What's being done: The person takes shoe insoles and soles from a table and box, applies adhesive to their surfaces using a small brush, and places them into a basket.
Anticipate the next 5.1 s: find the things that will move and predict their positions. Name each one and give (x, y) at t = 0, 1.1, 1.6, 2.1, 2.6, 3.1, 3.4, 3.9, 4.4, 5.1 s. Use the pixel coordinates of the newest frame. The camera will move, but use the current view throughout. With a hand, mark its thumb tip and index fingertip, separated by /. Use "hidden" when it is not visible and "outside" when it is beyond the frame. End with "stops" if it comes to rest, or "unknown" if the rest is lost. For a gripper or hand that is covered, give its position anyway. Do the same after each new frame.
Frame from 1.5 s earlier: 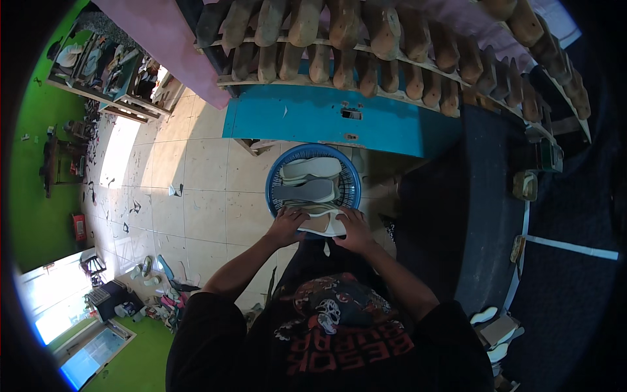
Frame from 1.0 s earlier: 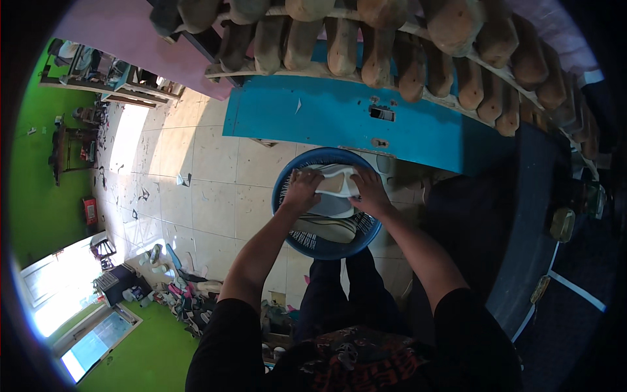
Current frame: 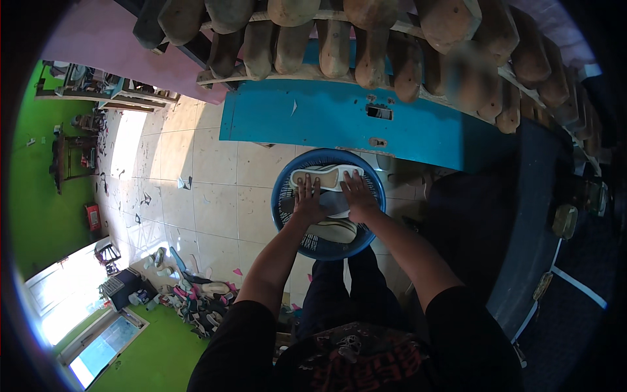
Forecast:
left hand: (327, 210)/(317, 179) (320, 201)/(316, 177) (299, 251)/(303, 242) (321, 216)/(325, 211) (345, 245)/(344, 240) (465, 297)/(470, 298) (498, 311)/(497, 316) (501, 323)/(499, 327) (492, 330)/(489, 330) (491, 323)/(490, 325)
right hand: (352, 211)/(343, 182) (349, 217)/(343, 203) (384, 297)/(385, 293) (368, 302)/(373, 298) (385, 288)/(386, 283) (425, 300)/(423, 285) (461, 301)/(457, 289) (478, 344)/(478, 343) stops

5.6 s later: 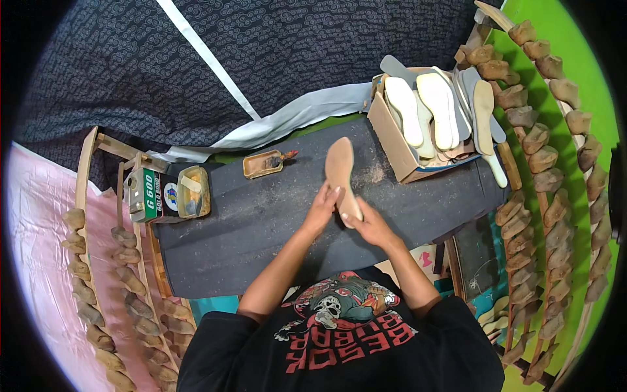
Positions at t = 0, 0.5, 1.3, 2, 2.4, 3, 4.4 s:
white and tan insole: (342, 181) (334, 209) (309, 224) (260, 227) (273, 225) (271, 218) (270, 200)
small red-handled glue brush: (282, 158) (282, 158) (282, 158) (266, 153) (279, 149) (265, 139) (239, 183)
left hand: (340, 191)/(338, 180) (333, 222)/(325, 197) (308, 232)/(307, 215) (261, 233)/(263, 217) (270, 228)/(276, 215) (260, 220)/(284, 218) (256, 205)/(285, 201)
right hand: (347, 212)/(351, 200) (348, 191)/(347, 200) (324, 185)/(326, 178) (276, 140)/(279, 143) (289, 140)/(293, 140) (287, 122)/(285, 123) (264, 177)/(257, 171)

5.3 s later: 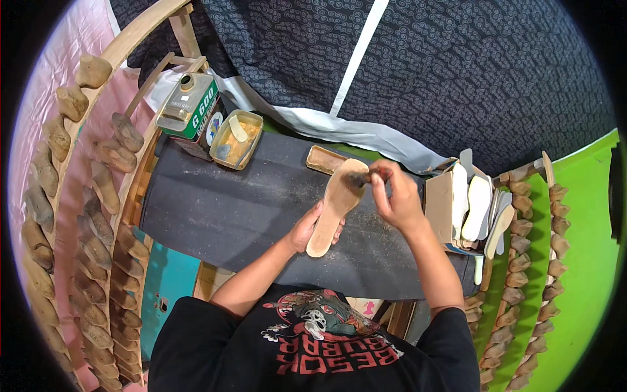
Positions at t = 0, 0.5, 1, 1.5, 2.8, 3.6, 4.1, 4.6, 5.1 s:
white and tan insole: (336, 206) (333, 206) (324, 214) (278, 201) (322, 206) (323, 206) stops
small red-handled glue brush: (368, 178) (350, 199) (355, 147) (336, 149) (349, 171) (347, 161) (342, 156) (350, 156) (352, 153)
left hand: (319, 202)/(342, 209) (318, 203)/(337, 204) (307, 211)/(326, 210) (262, 203)/(280, 194) (308, 199)/(326, 196) (307, 201)/(326, 200) (305, 204)/(324, 199) (307, 203)/(323, 193) (308, 200)/(326, 198)
right hand: (371, 180)/(373, 169) (353, 201)/(354, 191) (365, 138)/(363, 137) (338, 144)/(340, 142) (351, 174)/(354, 166) (347, 165)/(349, 155) (341, 161)/(344, 152) (352, 159)/(353, 150) (355, 155)/(357, 145)

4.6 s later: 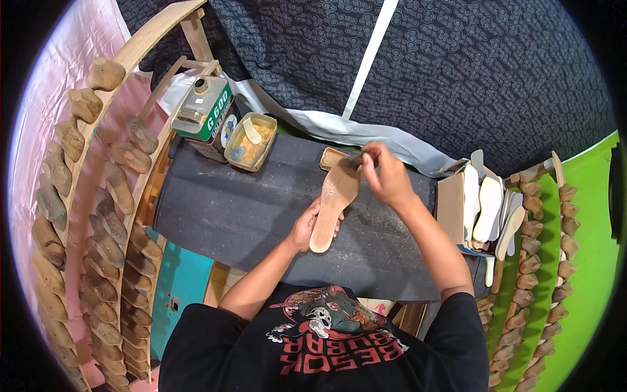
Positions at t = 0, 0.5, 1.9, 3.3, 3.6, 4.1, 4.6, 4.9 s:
white and tan insole: (334, 204) (337, 204) (327, 204) (326, 203) (328, 203) (322, 203) (305, 199) (307, 201)
small red-handled glue brush: (362, 158) (364, 155) (367, 155) (366, 175) (361, 186) (366, 174) (358, 163) (353, 161)
left hand: (319, 205)/(335, 194) (321, 202)/(339, 200) (311, 199)/(337, 209) (309, 196)/(335, 204) (311, 197)/(336, 208) (305, 198)/(330, 204) (289, 197)/(315, 199) (290, 199)/(316, 202)
right hand: (363, 161)/(365, 152) (366, 157)/(369, 148) (374, 156)/(376, 148) (372, 178)/(373, 166) (364, 192)/(365, 182) (370, 176)/(372, 169) (359, 159)/(362, 156) (354, 157)/(358, 154)

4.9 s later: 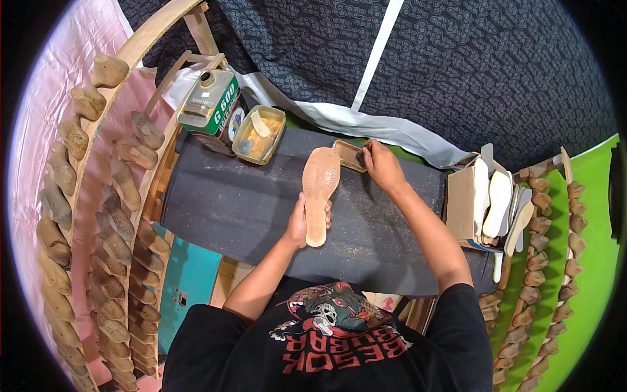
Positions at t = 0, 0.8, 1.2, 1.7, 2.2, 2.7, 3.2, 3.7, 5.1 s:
white and tan insole: (318, 194) (340, 175) (340, 171) (342, 171) (350, 180) (346, 174) (341, 174) (319, 172) (342, 146)
small red-handled glue brush: (364, 154) (376, 163) (355, 208) (351, 205) (365, 171) (362, 181) (351, 194) (372, 153) (367, 202)
left hand: (300, 192)/(327, 195) (324, 173)/(347, 176) (326, 166)/(349, 165) (326, 165)/(351, 167) (322, 165)/(357, 169) (312, 163)/(352, 168) (305, 163)/(347, 167) (303, 176)/(324, 164) (328, 146)/(346, 134)
right hand: (366, 150)/(369, 147) (382, 165)/(384, 156) (358, 212)/(356, 202) (356, 216)/(357, 204) (367, 182)/(369, 169) (363, 190)/(365, 178) (356, 202)/(355, 189) (377, 150)/(378, 146) (374, 207)/(374, 195)

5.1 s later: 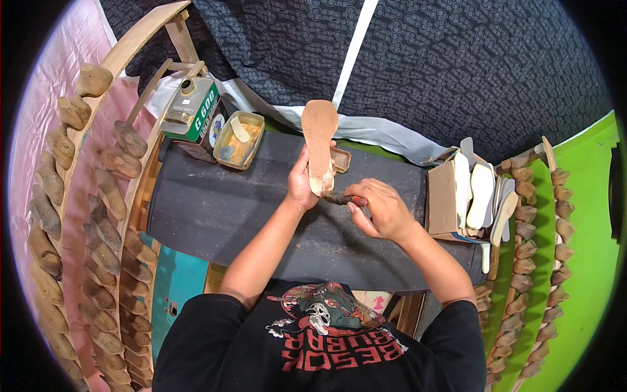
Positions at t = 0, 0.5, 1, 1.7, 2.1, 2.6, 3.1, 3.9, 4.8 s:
white and tan insole: (319, 147) (327, 147) (333, 152) (323, 147) (327, 149) (330, 152) (321, 147) (330, 151) (347, 167)
small red-handled glue brush: (346, 199) (354, 173) (357, 178) (340, 200) (347, 177) (346, 184) (342, 201) (362, 181) (374, 154)
left hand: (306, 148)/(323, 135) (313, 149)/(331, 138) (319, 150)/(339, 141) (309, 149)/(330, 138) (313, 151)/(337, 144) (318, 156)/(342, 150) (306, 148)/(329, 139) (317, 149)/(340, 144) (328, 169)/(352, 169)
right hand: (353, 203)/(352, 192) (359, 183)/(360, 171) (360, 188)/(361, 174) (344, 207)/(343, 192) (351, 189)/(353, 174) (348, 191)/(351, 177) (346, 203)/(350, 190) (365, 187)/(370, 178) (380, 156)/(384, 146)

